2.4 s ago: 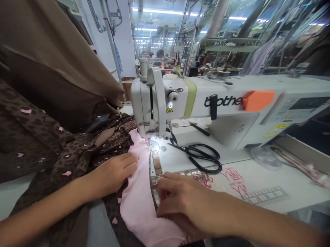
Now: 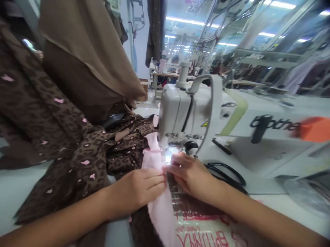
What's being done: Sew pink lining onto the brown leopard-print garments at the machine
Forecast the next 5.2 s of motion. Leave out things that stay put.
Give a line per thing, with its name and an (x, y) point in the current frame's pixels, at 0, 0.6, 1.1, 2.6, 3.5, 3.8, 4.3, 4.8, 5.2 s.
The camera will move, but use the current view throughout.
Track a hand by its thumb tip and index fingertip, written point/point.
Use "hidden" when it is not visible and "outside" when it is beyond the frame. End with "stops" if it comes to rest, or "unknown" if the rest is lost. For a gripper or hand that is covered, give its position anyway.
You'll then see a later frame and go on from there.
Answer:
brown leopard-print garment with pink lining: (126, 165) (131, 166) (127, 158) (134, 162) (125, 161) (119, 161) (126, 164) (130, 158) (129, 162)
left hand: (163, 193)/(170, 188) (163, 202)/(171, 192) (167, 195)/(172, 189) (165, 197)/(169, 193) (157, 180)/(160, 181) (151, 176)/(152, 185) (159, 194)/(159, 192) (164, 182)/(164, 184) (163, 173)/(166, 169)
right hand: (173, 171)/(166, 173) (172, 170)/(166, 172) (173, 169)/(167, 171) (175, 166)/(165, 164) (169, 183)/(157, 179) (157, 168)/(156, 174) (176, 170)/(167, 168) (175, 170)/(170, 169) (180, 169)/(175, 167)

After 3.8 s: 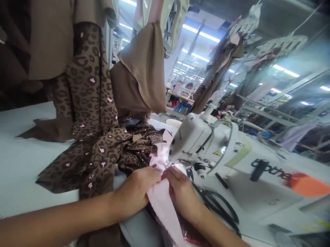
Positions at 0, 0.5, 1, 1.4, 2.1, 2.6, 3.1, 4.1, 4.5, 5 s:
brown leopard-print garment with pink lining: (134, 161) (139, 166) (143, 162) (142, 165) (138, 198) (139, 185) (140, 180) (135, 174) (139, 172) (139, 172)
left hand: (160, 184)/(159, 192) (163, 202)/(162, 201) (170, 193)/(167, 196) (169, 185)/(170, 183) outside (137, 203)/(152, 196) (162, 207)/(165, 211) (175, 213)/(177, 208) (171, 214)/(177, 212) (181, 203)/(180, 208)
right hand: (165, 179)/(161, 184) (180, 186)/(171, 182) (178, 186)/(173, 184) (184, 186)/(179, 183) outside outside outside (178, 190)/(170, 187) (179, 190)/(170, 187) (179, 189)/(170, 190)

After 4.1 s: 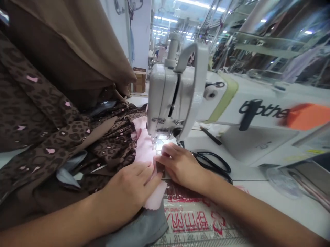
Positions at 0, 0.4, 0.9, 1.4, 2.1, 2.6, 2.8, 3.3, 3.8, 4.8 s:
brown leopard-print garment with pink lining: (108, 161) (109, 159) (109, 159) (110, 153) (93, 159) (96, 163) (97, 162) (103, 158) (99, 159) (109, 155)
left hand: (156, 187)/(162, 179) (148, 191)/(160, 184) (158, 177)/(164, 179) (152, 178)/(158, 173) (141, 181)/(140, 185) (144, 190)/(146, 192) (145, 192)/(148, 192) (146, 190)/(152, 186) (145, 194)/(154, 189) (150, 193)/(158, 185)
right hand: (164, 162)/(157, 161) (164, 162)/(156, 161) (164, 161)/(156, 164) (164, 162)/(158, 165) (155, 182)/(156, 184) (153, 176)/(151, 180) (153, 177)/(154, 181) (158, 176)/(156, 181) (157, 179)/(155, 186) (167, 188)/(155, 181)

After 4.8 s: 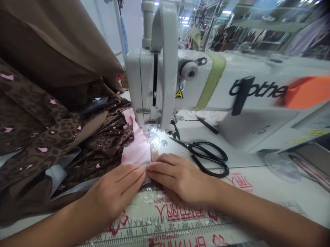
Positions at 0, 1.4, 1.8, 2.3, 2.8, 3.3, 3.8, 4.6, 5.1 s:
brown leopard-print garment with pink lining: (98, 151) (91, 134) (93, 125) (97, 120) (94, 121) (97, 129) (48, 132) (32, 158) (13, 187)
left hand: (141, 186)/(150, 178) (139, 158)/(148, 153) (142, 151)/(149, 147) (138, 143)/(147, 143) (139, 135)/(145, 136) (142, 139)/(147, 135) (87, 120)/(96, 126) unknown
right hand: (160, 180)/(148, 174) (154, 156)/(151, 152) (155, 151)/(152, 151) (144, 168)/(147, 165) (140, 177)/(150, 174) (144, 177)/(153, 175) (113, 174)/(105, 156) unknown

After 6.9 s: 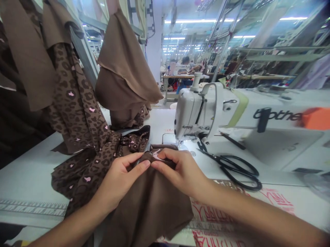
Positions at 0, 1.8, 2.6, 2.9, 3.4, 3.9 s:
brown leopard-print garment with pink lining: (137, 189) (126, 182) (127, 186) (130, 191) (79, 186) (77, 182)
large black scissors: (232, 168) (178, 183) (236, 185) (214, 183) stops
left hand: (153, 162)/(156, 157) (141, 157)/(140, 158) (140, 158)/(142, 159) (137, 158)/(139, 158) (46, 119)/(41, 123) (62, 123)/(58, 127)
right hand: (152, 162)/(156, 167) (169, 194)/(166, 162) (235, 182)/(223, 170) (189, 180)/(177, 171) (144, 182)/(144, 178) (140, 160)/(155, 167)

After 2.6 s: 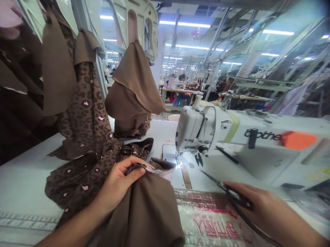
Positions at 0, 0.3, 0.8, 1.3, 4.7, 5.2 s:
brown leopard-print garment with pink lining: (134, 196) (139, 200) (88, 194) (84, 190) hidden hidden
large black scissors: (235, 197) (221, 189) stops
left hand: (147, 167)/(148, 169) (146, 167)/(146, 168) (64, 126)/(57, 130) (72, 129)/(68, 133) unknown
right hand: (233, 195)/(222, 182) (193, 191)/(181, 181) (149, 193)/(149, 189) (147, 169)/(160, 178) unknown

